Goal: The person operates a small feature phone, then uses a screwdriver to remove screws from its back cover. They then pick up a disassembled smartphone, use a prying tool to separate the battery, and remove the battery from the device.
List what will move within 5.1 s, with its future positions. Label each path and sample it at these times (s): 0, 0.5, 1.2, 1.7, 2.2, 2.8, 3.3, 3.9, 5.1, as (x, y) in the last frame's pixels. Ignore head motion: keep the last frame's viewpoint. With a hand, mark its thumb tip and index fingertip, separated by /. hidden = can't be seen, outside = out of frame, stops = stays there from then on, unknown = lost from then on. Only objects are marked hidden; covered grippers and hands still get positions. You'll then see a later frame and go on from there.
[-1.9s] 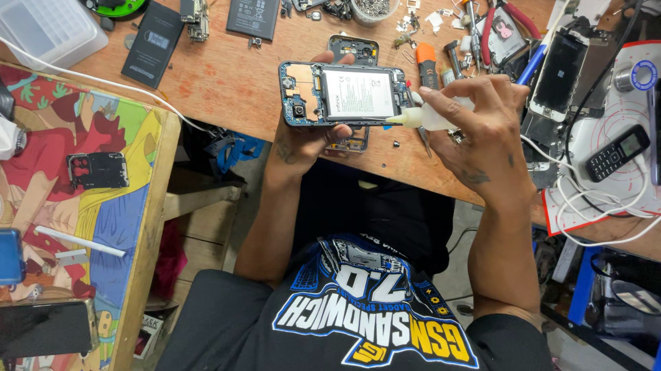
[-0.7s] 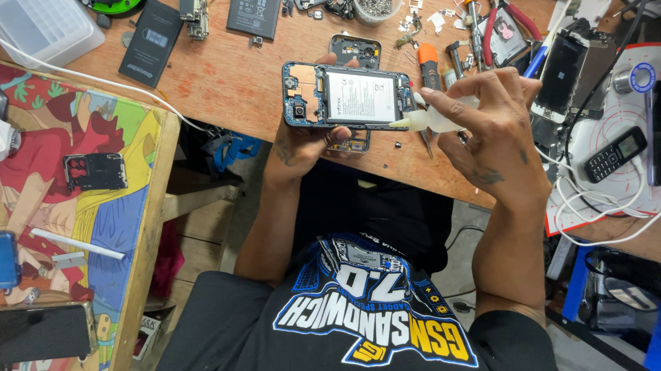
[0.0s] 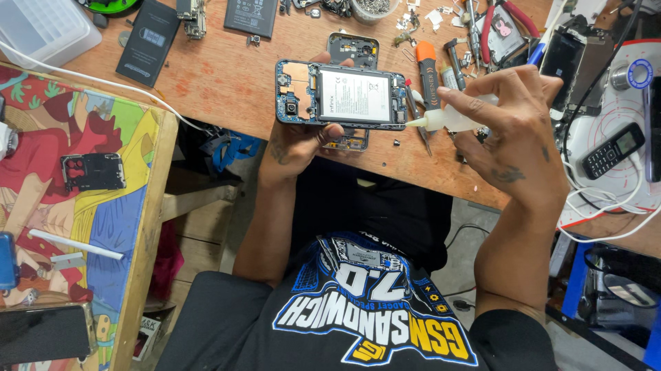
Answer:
disassembled smartphone: (341, 95) (336, 94) (334, 99) (341, 98) (347, 105) (355, 107) (349, 104) (343, 100) (354, 111)
translucent squeeze bottle: (462, 114) (463, 80) outside (444, 11) stops
orange and black prying tool: (429, 78) (429, 78) (429, 78) (432, 77) (507, 109) (461, 117) (452, 143) (421, 171) (439, 136)
silver-white phone battery: (354, 96) (349, 94) (346, 99) (355, 97) (360, 103) (366, 107) (362, 104) (357, 97) (369, 112)
left hand: (346, 133)/(326, 57) (332, 123)/(320, 58) (343, 129)/(317, 66) (352, 133)/(323, 65) (355, 137)/(330, 70) (363, 147)/(343, 71) (358, 145)/(335, 69) (350, 136)/(328, 71) (361, 159)/(345, 75)
right hand: (456, 137)/(442, 95) (450, 100)/(469, 60) (431, 8)/outside (421, 94)/(449, 71) (456, 116)/(468, 104) (415, 122)/(422, 108) (410, 137)/(429, 123) (386, 152)/(407, 147) (404, 137)/(424, 124)

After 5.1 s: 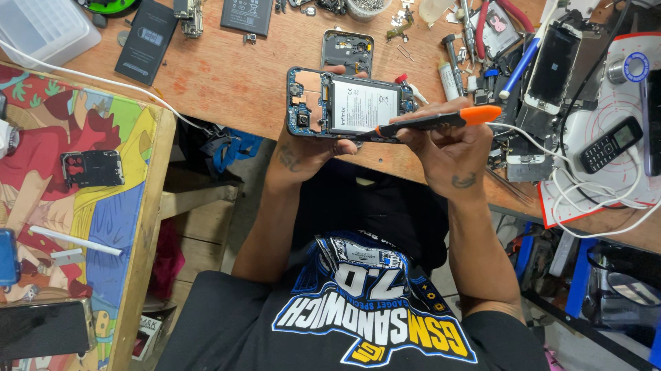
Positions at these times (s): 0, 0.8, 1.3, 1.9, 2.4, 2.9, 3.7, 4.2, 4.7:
disassembled smartphone: (350, 105) (349, 101) (347, 103) (339, 106) (342, 113) (347, 117) (339, 124) (285, 117) (259, 110)
orange and black prying tool: (429, 123) (411, 165) (391, 179) (407, 172) (407, 134) (422, 136) (440, 97) (440, 96) (342, 87)
silver-white phone battery: (365, 106) (362, 102) (360, 101) (352, 104) (355, 114) (361, 104) (374, 86) (382, 71) (304, 60)
black and orange flex cable: hidden hidden hidden hidden hidden (356, 123) (347, 122) (295, 115) (268, 113)
left hand: (357, 152)/(341, 71) (358, 144)/(334, 73) (356, 133)/(335, 75) (344, 130)/(323, 75) (343, 139)/(332, 82) (354, 145)/(338, 81) (324, 138)/(336, 72) (241, 106)/(285, 63) (197, 95)/(261, 57)
right hand: (400, 131)/(420, 118) (386, 154)/(408, 145) (374, 171)/(388, 162) (383, 164)/(405, 157) (381, 144)/(393, 115) (394, 120)/(404, 107) (411, 88)/(422, 79) (415, 82)/(428, 75) (327, 73)/(334, 64)

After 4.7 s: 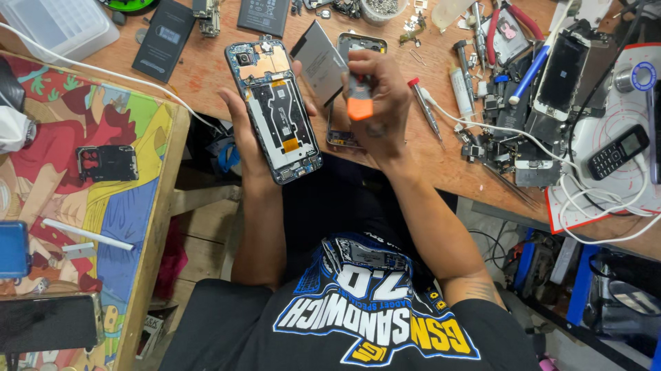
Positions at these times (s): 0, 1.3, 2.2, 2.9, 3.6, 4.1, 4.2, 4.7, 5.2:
disassembled smartphone: (274, 110) (342, 121) (382, 137) (384, 138) (383, 133) (383, 129) (384, 129) (387, 132) (385, 135)
orange and black prying tool: (359, 91) (432, 134) (472, 160) stops
silver-white phone battery: (321, 63) (291, 78) stops
black and orange flex cable: (283, 114) (349, 124) (384, 144) (385, 144) (385, 140) (387, 135) (388, 136) (390, 141) (390, 144)
left hand: (214, 94)/(278, 58) (297, 86)/(370, 85) (345, 105)/(381, 117) (352, 107)/(391, 130) (353, 98)/(394, 96) (352, 96)/(391, 109) (354, 94)/(392, 112) (361, 98)/(406, 134) (355, 107)/(404, 118)
right hand: (342, 76)/(350, 67) (416, 137)/(416, 122) (409, 123)/(421, 115) (406, 122)/(417, 117) (397, 119)/(409, 111) (403, 107)/(407, 105) (406, 108)/(410, 107) (415, 117)/(421, 115) (424, 129)/(422, 126)

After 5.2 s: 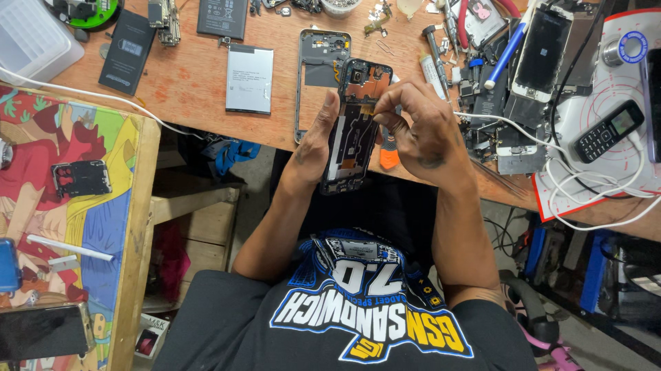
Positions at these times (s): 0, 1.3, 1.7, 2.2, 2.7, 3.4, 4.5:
disassembled smartphone: (354, 127) (356, 128) (358, 126) (352, 121) (344, 116) (329, 104) (328, 105)
left hand: (318, 101)/(373, 108) (328, 98)/(371, 121) (333, 99)/(375, 115) (320, 92)/(371, 97) (309, 86)/(355, 81) (288, 77)/(351, 88) (284, 77)/(349, 82)
right hand: (389, 116)/(384, 113) (383, 123)/(376, 116) (380, 128)/(379, 121) (378, 133)/(382, 129) (395, 150)/(388, 143) (377, 144)/(390, 139) (368, 158)/(376, 150)

